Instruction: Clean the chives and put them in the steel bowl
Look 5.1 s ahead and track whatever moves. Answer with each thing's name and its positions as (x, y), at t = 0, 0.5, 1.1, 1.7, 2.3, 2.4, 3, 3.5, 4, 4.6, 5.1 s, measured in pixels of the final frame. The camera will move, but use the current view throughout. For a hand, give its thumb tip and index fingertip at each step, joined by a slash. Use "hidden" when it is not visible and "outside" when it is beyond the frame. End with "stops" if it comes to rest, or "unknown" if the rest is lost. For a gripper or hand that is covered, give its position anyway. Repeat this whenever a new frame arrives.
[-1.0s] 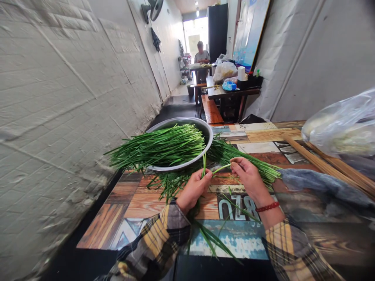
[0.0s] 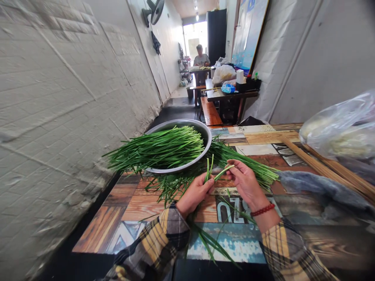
small bunch of green chives: (209, 176) (218, 183) (219, 186) (208, 173) (206, 175) (205, 175) (203, 172) (212, 181) (214, 181) (219, 183) (213, 182)
left hand: (217, 179)/(214, 184) (225, 189)/(226, 196) (228, 193)/(224, 195) (216, 176)/(217, 182) (214, 179)/(219, 184) (214, 180)/(220, 184) (210, 175)/(214, 175) (223, 188)/(221, 194) (219, 187)/(220, 191) unknown
right hand: (229, 167)/(229, 163) (226, 169)/(223, 166) (219, 174)/(217, 174) (235, 174)/(231, 171) (259, 184)/(258, 184) (260, 185)/(259, 184) (242, 192)/(238, 191) (250, 181)/(247, 180) (222, 185)/(222, 186) (225, 186)/(224, 188) (243, 181)/(243, 183)

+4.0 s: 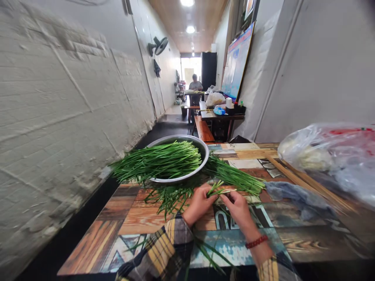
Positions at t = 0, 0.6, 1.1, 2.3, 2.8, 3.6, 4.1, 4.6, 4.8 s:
small bunch of green chives: (213, 190) (217, 192) (212, 191) (207, 184) (213, 190) (215, 188) (207, 181) (200, 180) (198, 179)
right hand: (220, 194)/(219, 195) (223, 195)/(221, 197) (238, 189)/(238, 192) (241, 187)/(240, 187) (221, 195)/(221, 196) (231, 188)/(229, 187) (245, 188)/(239, 184) (232, 210)/(228, 197) (233, 208)/(224, 197)

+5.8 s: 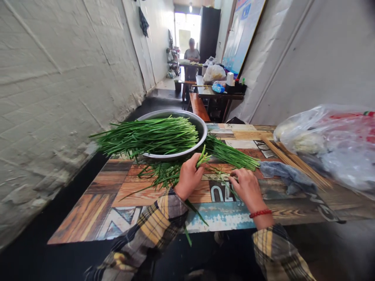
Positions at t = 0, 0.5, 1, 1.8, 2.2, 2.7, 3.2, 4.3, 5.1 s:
small bunch of green chives: (200, 161) (202, 160) (209, 167) (208, 166) (214, 173) (216, 175) (210, 164) (214, 173) (214, 172)
left hand: (202, 164)/(206, 162) (208, 162)/(211, 163) (217, 172)/(215, 177) (215, 170)/(217, 170) (224, 179)/(227, 181) (223, 178)/(216, 187) (215, 168)/(214, 175) (221, 178)/(222, 180) (219, 175)/(216, 182)
right hand: (232, 176)/(232, 176) (234, 173)/(232, 175) (241, 173)/(234, 172) (232, 173)/(230, 171) (224, 173)/(220, 175) (229, 172)/(226, 173) (236, 173)/(235, 170) (229, 180)/(226, 178) (237, 173)/(234, 172)

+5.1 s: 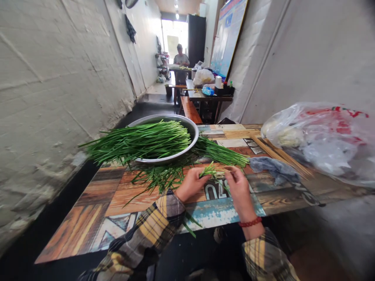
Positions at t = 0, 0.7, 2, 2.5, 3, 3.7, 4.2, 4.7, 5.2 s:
small bunch of green chives: (206, 172) (204, 167) (207, 173) (207, 172) (207, 173) (208, 173) (197, 161) stops
left hand: (211, 174)/(209, 182) (206, 169)/(203, 177) (213, 178)/(215, 175) (209, 176)/(211, 180) (208, 176)/(208, 180) (207, 177)/(207, 181) (201, 162)/(203, 168) stops
right hand: (228, 171)/(225, 170) (247, 164)/(242, 167) (215, 177)/(219, 163) (229, 172)/(225, 167) (216, 171)/(213, 172) (216, 173)/(213, 175) (236, 174)/(234, 170) (234, 169)/(232, 166) (229, 171)/(228, 170)

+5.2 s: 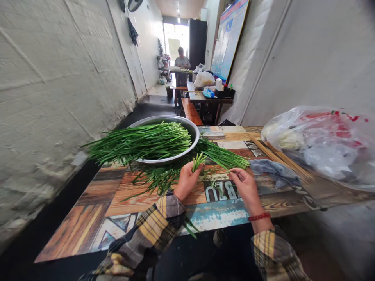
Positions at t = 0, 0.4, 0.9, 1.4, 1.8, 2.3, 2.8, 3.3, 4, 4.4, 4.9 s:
small bunch of green chives: (197, 163) (208, 173) (206, 172) (209, 174) (209, 174) (206, 173) (200, 164) (198, 161) (198, 163) (211, 176) (208, 175)
left hand: (203, 164)/(205, 168) (212, 177)/(212, 179) (209, 175)/(207, 181) (211, 177)/(207, 183) (211, 178)/(211, 181) (208, 176)/(209, 180) (201, 164)/(202, 169) (200, 164)/(200, 168) (201, 164)/(203, 168) (216, 180)/(213, 185) (214, 179)/(213, 182)
right hand: (231, 173)/(229, 172) (220, 178)/(217, 176) (236, 174)/(234, 172) (220, 178)/(217, 178) (225, 171)/(223, 172) (224, 174)/(222, 171) (230, 187)/(233, 176) (229, 173)/(223, 168) (233, 177)/(231, 176) (228, 177)/(225, 175) (237, 174)/(237, 164)

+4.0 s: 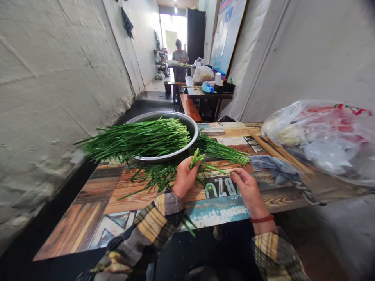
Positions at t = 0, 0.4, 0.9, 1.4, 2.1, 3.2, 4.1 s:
small bunch of green chives: (195, 160) (208, 173) (206, 171) (207, 172) (205, 170) (189, 160) (200, 164)
left hand: (198, 161)/(200, 165) (213, 177)/(210, 181) (211, 176)/(210, 178) (211, 175)/(207, 180) (208, 174)/(205, 179) (194, 160)/(197, 161) (205, 168)/(206, 170)
right hand: (231, 173)/(229, 172) (225, 173)/(222, 172) (235, 170)/(234, 161) (218, 174)/(215, 174) (237, 163)/(233, 162) (199, 184)/(200, 168) (244, 162)/(244, 161)

